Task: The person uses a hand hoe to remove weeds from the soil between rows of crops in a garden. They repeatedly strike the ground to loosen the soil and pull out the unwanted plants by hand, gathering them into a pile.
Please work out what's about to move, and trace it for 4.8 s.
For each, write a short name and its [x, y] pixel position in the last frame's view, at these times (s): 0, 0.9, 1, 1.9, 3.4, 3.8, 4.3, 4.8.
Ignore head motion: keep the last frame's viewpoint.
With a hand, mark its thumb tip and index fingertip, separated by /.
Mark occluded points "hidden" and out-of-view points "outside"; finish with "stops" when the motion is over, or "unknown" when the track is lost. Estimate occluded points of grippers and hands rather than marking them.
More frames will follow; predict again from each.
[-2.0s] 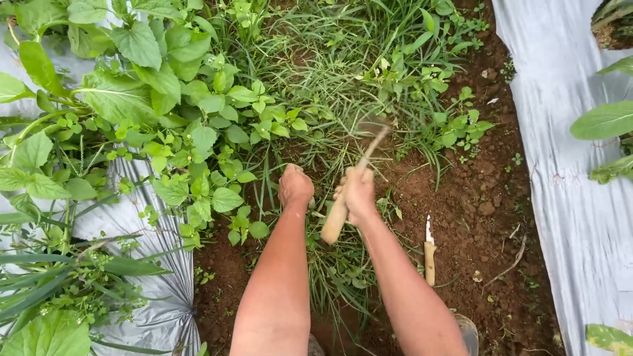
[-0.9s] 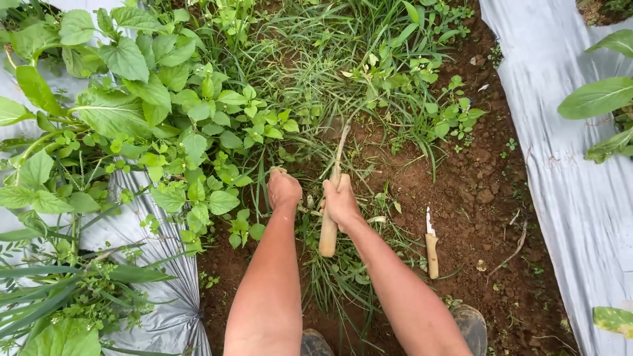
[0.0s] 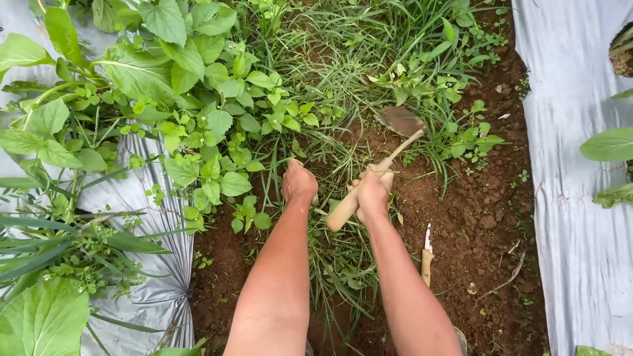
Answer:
hand hoe with wooden handle: [381, 167] [348, 210] [358, 204] [349, 253] [400, 221] [386, 224] [367, 236] [365, 226]
left hand: [299, 171]/[302, 170] [321, 168]/[318, 165] [319, 172]/[320, 174] [304, 186]/[301, 179] [327, 245]/[316, 222] [330, 242]/[311, 221] stops
right hand: [370, 168]/[370, 168] [343, 222]/[340, 220] [352, 216]/[351, 214] [347, 263]/[344, 260] [395, 216]/[389, 220] [379, 223]/[374, 227] [359, 241]/[357, 238] [358, 226]/[353, 226]

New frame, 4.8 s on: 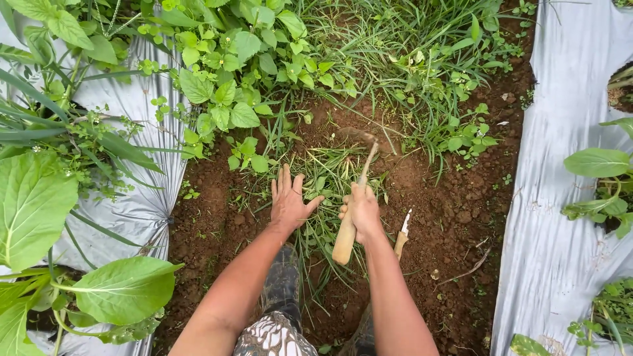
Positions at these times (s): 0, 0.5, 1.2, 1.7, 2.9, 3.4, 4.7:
hand hoe with wooden handle: [360, 187] [387, 171] [387, 163] [349, 178] [363, 166] [369, 164] [353, 192]
left hand: [324, 197]/[303, 177] [323, 199]/[303, 177] [324, 199]/[300, 171] [326, 199]/[302, 167] [320, 195]/[286, 163] [318, 196]/[285, 162] [318, 195]/[295, 169]
right hand: [354, 185]/[348, 186] [382, 170]/[377, 168] [380, 161]/[376, 163] [344, 181]/[339, 182] [356, 168]/[351, 174] [363, 166]/[357, 170] [353, 195]/[349, 197]

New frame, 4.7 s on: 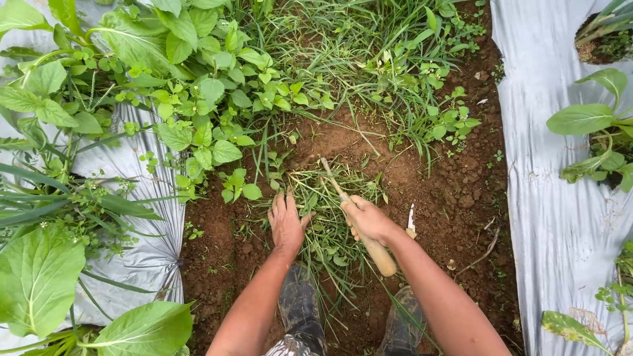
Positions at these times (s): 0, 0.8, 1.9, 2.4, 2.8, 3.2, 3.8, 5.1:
hand hoe with wooden handle: [347, 202] [358, 173] [333, 199] [333, 174] [327, 194] [333, 197] [335, 179] [359, 223]
left hand: [316, 210]/[290, 190] [315, 213]/[297, 191] [314, 214]/[292, 187] [316, 213]/[291, 185] [316, 213]/[292, 185] [315, 214]/[291, 185] [315, 214]/[292, 184] [309, 222]/[315, 187]
right hand: [347, 205]/[346, 207] [356, 173]/[349, 180] [331, 203]/[333, 212] [329, 176]/[326, 186] [328, 196]/[325, 202] [332, 199]/[331, 206] [333, 181]/[330, 193] [359, 227]/[353, 232]

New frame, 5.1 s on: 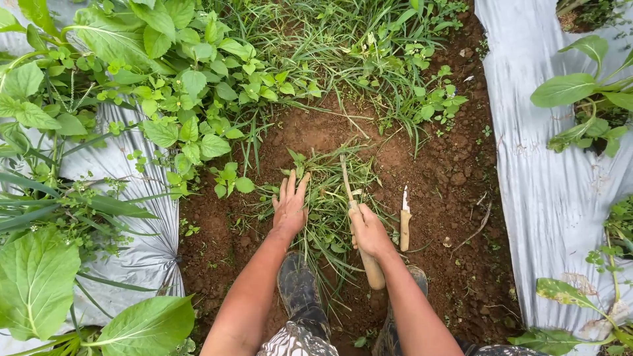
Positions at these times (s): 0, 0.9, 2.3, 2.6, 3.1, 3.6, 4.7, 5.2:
hand hoe with wooden handle: [353, 207] [362, 215] [377, 239] [396, 205] [394, 188] [398, 190] [396, 186] [407, 173]
bunch of cut grass and weeds: [326, 200] [326, 200] [330, 223] [334, 222] [344, 203] [355, 202] [341, 179] [356, 166]
left hand: [304, 210]/[307, 175] [312, 159]/[300, 137] [311, 202]/[289, 202] [319, 204]/[283, 201] [360, 186]/[333, 174] [377, 188]/[336, 165] [347, 206]/[355, 191] [364, 170]/[337, 147]
right hand: [354, 210]/[348, 216] [361, 217]/[352, 226] [376, 240]/[369, 245] [395, 206]/[386, 211] [391, 188]/[384, 195] [399, 190]/[390, 194] [398, 190]/[389, 195] [410, 176]/[402, 178]

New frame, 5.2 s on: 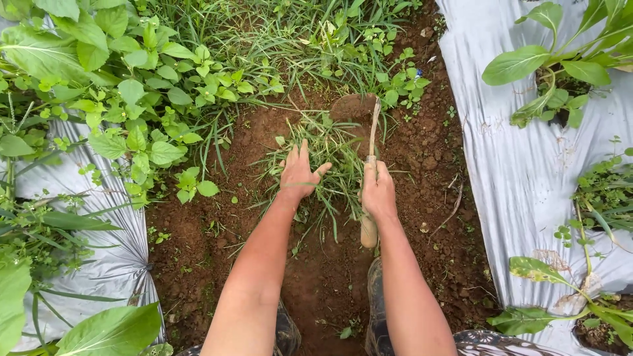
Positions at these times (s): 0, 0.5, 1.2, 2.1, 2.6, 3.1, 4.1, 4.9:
hand hoe with wooden handle: [371, 161] [332, 166] [352, 148] [355, 200] [345, 218] [342, 221] [334, 224] [353, 209]
bunch of cut grass and weeds: [322, 158] [319, 167] [327, 162] [338, 173] [342, 179] [336, 183] [321, 172] [326, 120]
left hand: [331, 162]/[304, 141] [318, 177]/[313, 164] [306, 155]/[296, 152] [338, 164]/[295, 169] [334, 161]/[300, 162] [327, 166]/[295, 169] [312, 160]/[273, 171] [284, 95]/[242, 128]
right hand: [373, 164]/[367, 168] [329, 166]/[329, 170] [348, 155]/[350, 154] [355, 201]/[355, 204] [346, 221]/[338, 224] [342, 222]/[336, 226] [326, 243]/[332, 232] [346, 250]/[354, 227]

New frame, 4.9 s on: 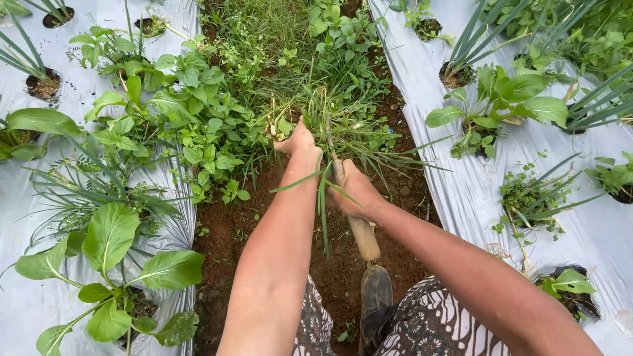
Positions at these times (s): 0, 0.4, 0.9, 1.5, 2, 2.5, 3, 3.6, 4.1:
hand hoe with wooden handle: [337, 166] [329, 166] [321, 156] [332, 133] outside hidden hidden outside outside
bunch of cut grass and weeds: [324, 127] [318, 130] [312, 128] [322, 86] outside outside outside outside outside
left hand: [302, 119]/[275, 142] [297, 127]/[273, 150] [296, 129]/[276, 148] [306, 92]/[303, 105] outside outside outside outside outside
right hand: [333, 189]/[339, 180] [327, 187]/[330, 178] [321, 176]/[322, 166] [328, 157]/[327, 150] outside unknown

